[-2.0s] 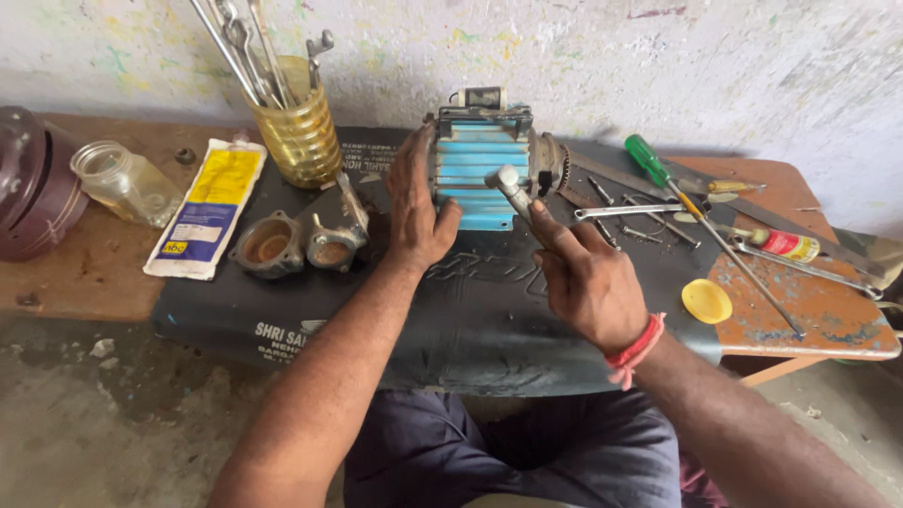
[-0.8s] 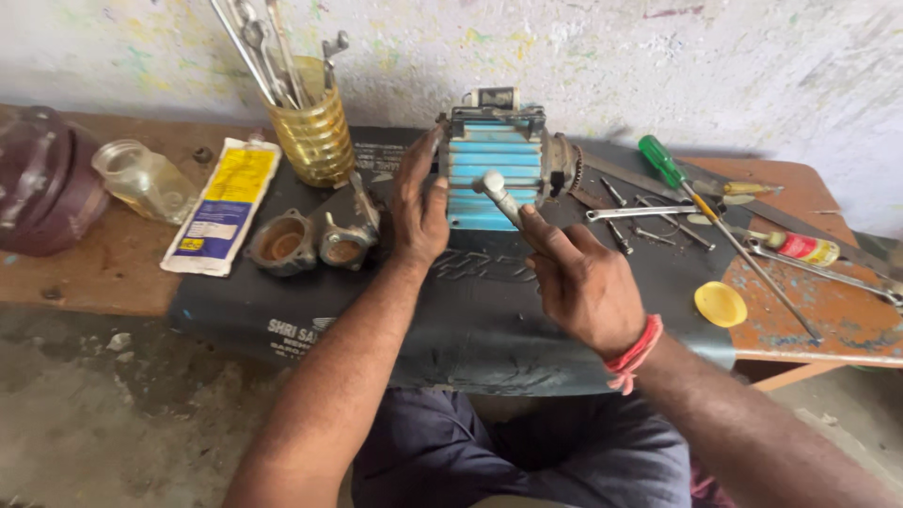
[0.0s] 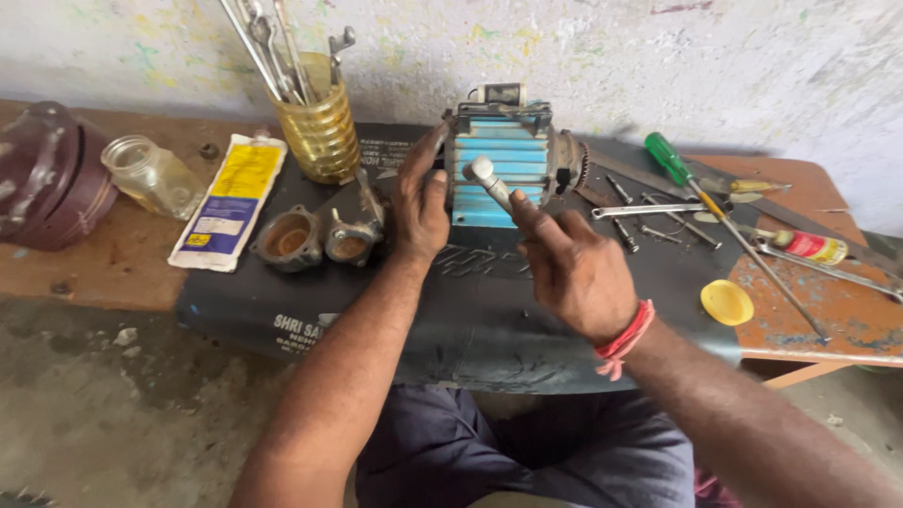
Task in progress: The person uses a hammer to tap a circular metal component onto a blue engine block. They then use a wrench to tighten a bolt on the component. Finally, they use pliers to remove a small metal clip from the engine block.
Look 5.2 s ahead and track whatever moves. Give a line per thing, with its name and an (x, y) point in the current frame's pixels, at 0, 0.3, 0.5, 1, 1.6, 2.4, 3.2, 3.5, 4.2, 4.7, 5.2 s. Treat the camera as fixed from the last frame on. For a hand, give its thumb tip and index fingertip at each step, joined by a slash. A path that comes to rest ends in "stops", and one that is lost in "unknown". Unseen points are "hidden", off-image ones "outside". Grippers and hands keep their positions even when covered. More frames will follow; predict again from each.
small hammer with wooden handle: (509, 202) (511, 208) (505, 203) (505, 200) (501, 196) (569, 220) (593, 237) (588, 238) (588, 246) (584, 248) (585, 280)
left hand: (445, 173)/(447, 132) (444, 175)/(448, 133) (444, 173)/(448, 132) (445, 175)/(450, 133) (443, 171)/(448, 131) (462, 172)/(447, 127) (512, 199)/(455, 148) (508, 198)/(452, 146) (509, 198)/(454, 145) (509, 200)/(453, 148) (496, 194)/(450, 152)
right hand: (526, 248)/(515, 196) (530, 248)/(517, 198) (523, 247)/(510, 194) (520, 243)/(507, 192) (517, 240)/(503, 190) (561, 252)/(572, 201) (598, 279)/(612, 234) (595, 283)/(603, 238) (592, 280)/(600, 236) (586, 286)/(593, 242) (596, 308)/(586, 273)

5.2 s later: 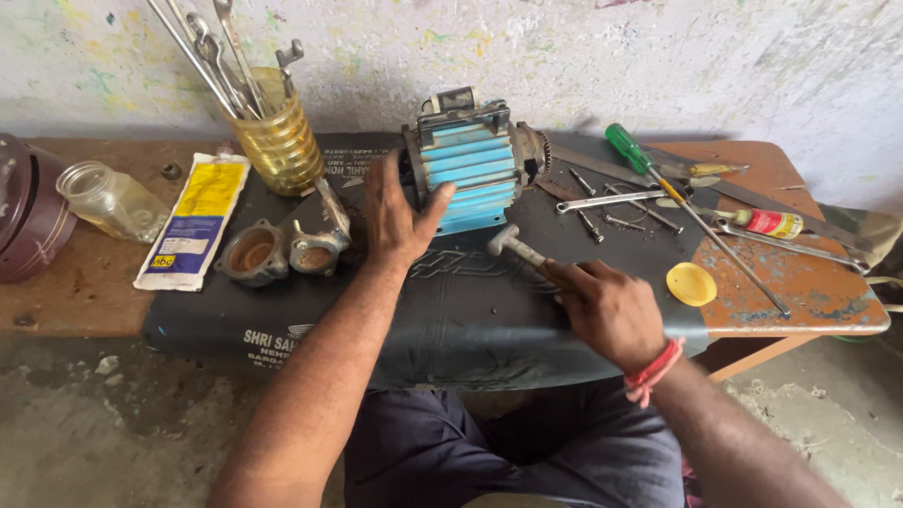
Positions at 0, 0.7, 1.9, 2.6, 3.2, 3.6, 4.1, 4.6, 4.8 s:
small hammer with wooden handle: (547, 268) (570, 271) (570, 271) (553, 265) (558, 266) (557, 265) (564, 266) (553, 255) (553, 255)
long thin metal bolt: (645, 207) (645, 207) (500, 125) (523, 145) (509, 161) (518, 169) (543, 252) (532, 253) (526, 250)
left hand: (452, 190)/(403, 151) (429, 178)/(398, 148) (507, 159)/(510, 152) (520, 178)/(515, 162) (518, 176)/(507, 170) (520, 178)/(510, 174) (526, 225)/(537, 207) (532, 231)/(545, 210) (526, 224)/(538, 202)
right hand: (558, 295)/(545, 261) (674, 226)/(686, 216) (570, 156)/(590, 136) (558, 279)/(563, 261) (557, 277)/(568, 265) (559, 276)/(569, 261) (556, 275)/(566, 259) (552, 268)/(564, 252) (552, 268)/(563, 251)

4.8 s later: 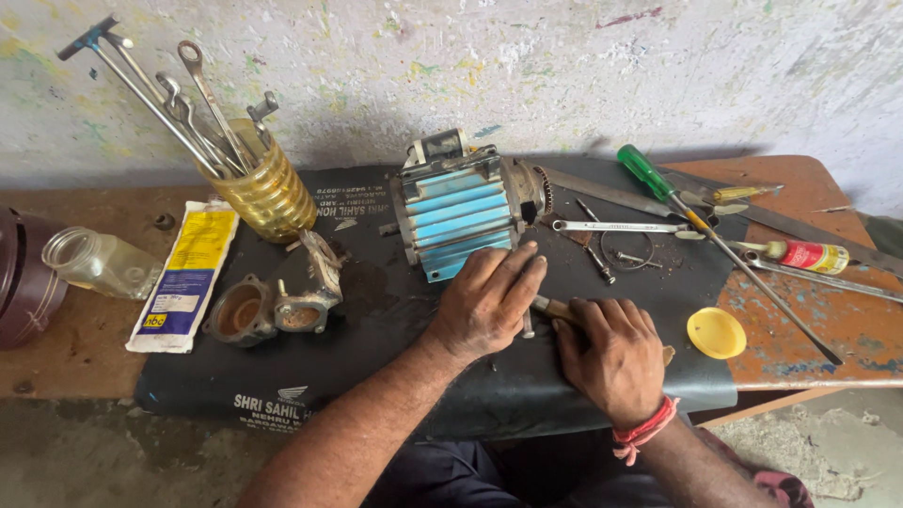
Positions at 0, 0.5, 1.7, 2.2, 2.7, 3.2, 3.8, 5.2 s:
small hammer with wooden handle: (560, 310) (558, 311) (673, 287) (705, 265) (728, 306) stops
red-handled pliers: hidden (661, 228) (661, 228) (590, 240) (591, 261) (635, 283) (620, 179) (608, 176)
long thin metal bolt: (526, 313) (525, 309) (579, 294) (541, 310) stops
left hand: (528, 279)/(539, 257) (522, 276)/(535, 254) (569, 315)/(570, 290) (552, 263)/(551, 237) (570, 293)/(555, 256) (533, 327)/(541, 301) (503, 235)/(476, 184) (496, 223)/(455, 181)
right hand: (560, 324)/(572, 306) (557, 325)/(572, 305) (678, 312)/(701, 289) (713, 265)/(722, 253) (600, 334)/(646, 257) (600, 314)/(632, 236) (688, 127)/(635, 138) (672, 114)/(636, 116)

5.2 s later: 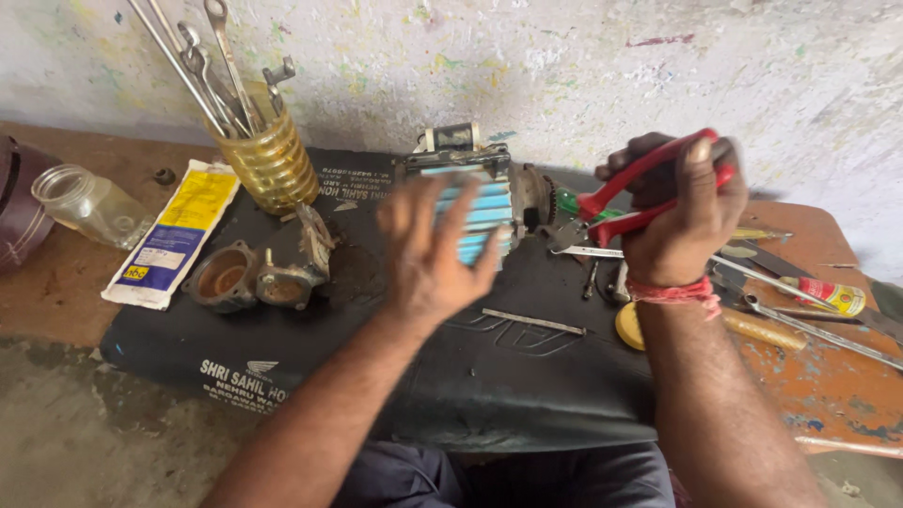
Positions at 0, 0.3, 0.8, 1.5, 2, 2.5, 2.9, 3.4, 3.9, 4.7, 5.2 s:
red-handled pliers: (631, 199) (608, 206) (577, 222) (571, 143) (579, 168) (576, 222) (590, 202) (576, 150) (590, 243) (605, 222) (574, 235)
left hand: (510, 229)/(478, 180) (436, 223)/(388, 191) (420, 229)/(398, 242) (422, 230)/(398, 244) (423, 230)/(400, 243) (421, 228)/(399, 239) (419, 231)/(398, 241) (430, 231)/(403, 246) stops
right hand: (707, 145)/(668, 143) (651, 198)/(623, 186) (614, 242)/(610, 190) (593, 73)/(592, 37) (595, 134)/(604, 78) (588, 235)/(609, 173) (614, 197)/(645, 117) (583, 76)/(592, 51) (603, 203)/(645, 193) (640, 223)/(637, 175) (589, 252)/(587, 231)

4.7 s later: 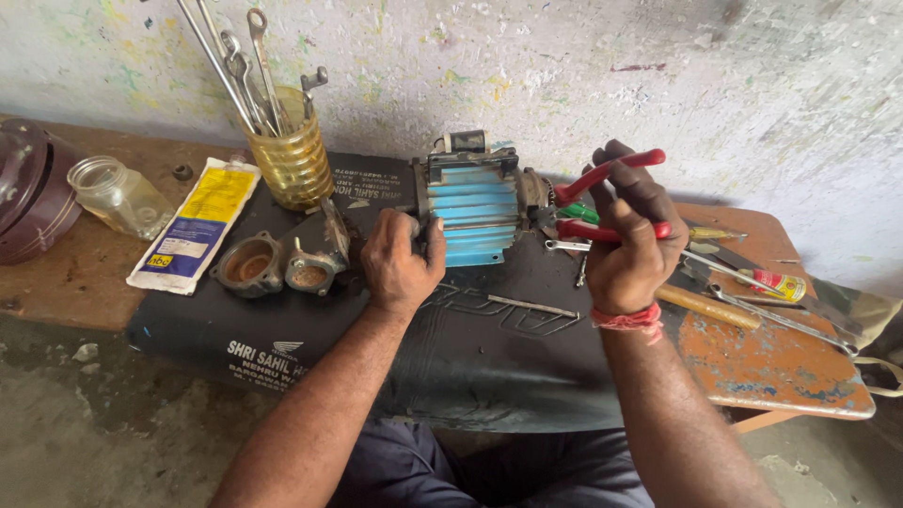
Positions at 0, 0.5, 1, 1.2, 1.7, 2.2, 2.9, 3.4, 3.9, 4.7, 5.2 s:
red-handled pliers: (595, 205) (575, 209) (582, 171) (572, 204) (571, 208) (579, 172) (552, 225) (583, 213) (580, 216) (567, 206) (574, 180)
right hand: (623, 204)/(620, 166) (587, 223)/(583, 208) (603, 123)/(586, 124) (590, 213)/(579, 202) (584, 217)/(575, 189) (594, 134)/(581, 126) (569, 210)/(559, 207) (605, 221)/(601, 172) (595, 227)/(594, 182) (583, 215)/(577, 190) (594, 163)/(583, 145)

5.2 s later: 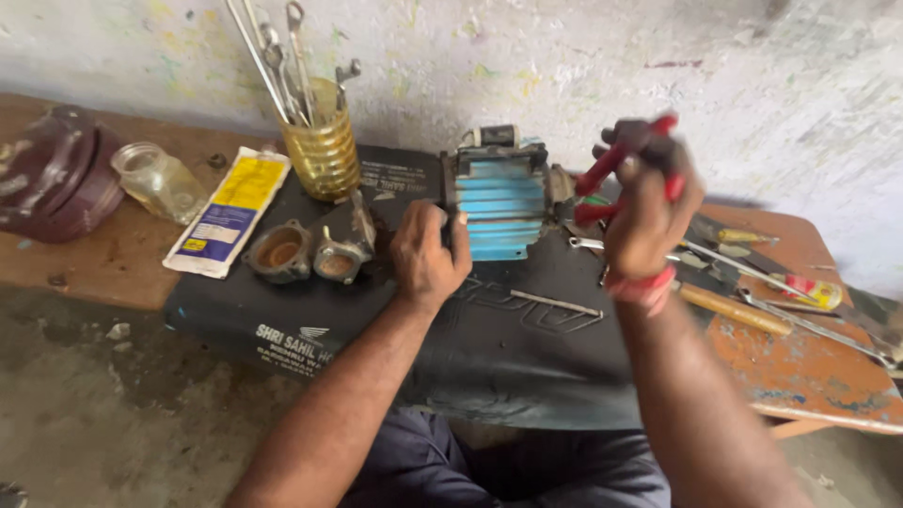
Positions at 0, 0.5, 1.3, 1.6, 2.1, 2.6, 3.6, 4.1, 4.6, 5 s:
red-handled pliers: (608, 183) (593, 151) (587, 211) (610, 216) (610, 212) (590, 151) (597, 208) (598, 203) (617, 205) (610, 211)
left hand: (458, 219)/(440, 228) (462, 218)/(445, 227) (457, 217)/(440, 225) (459, 218)/(440, 226) (463, 218)/(441, 231) (461, 220)/(442, 233) (463, 226)/(442, 225) (462, 238)/(438, 229) stops
right hand: (631, 167)/(620, 149) (610, 84)/(602, 85) (592, 215)/(590, 189) (633, 217)/(633, 183) (636, 222)/(639, 178) (608, 95)/(603, 101) (606, 217)/(609, 197) (626, 177)/(622, 163) (657, 217)/(661, 161) (623, 228)/(642, 193)

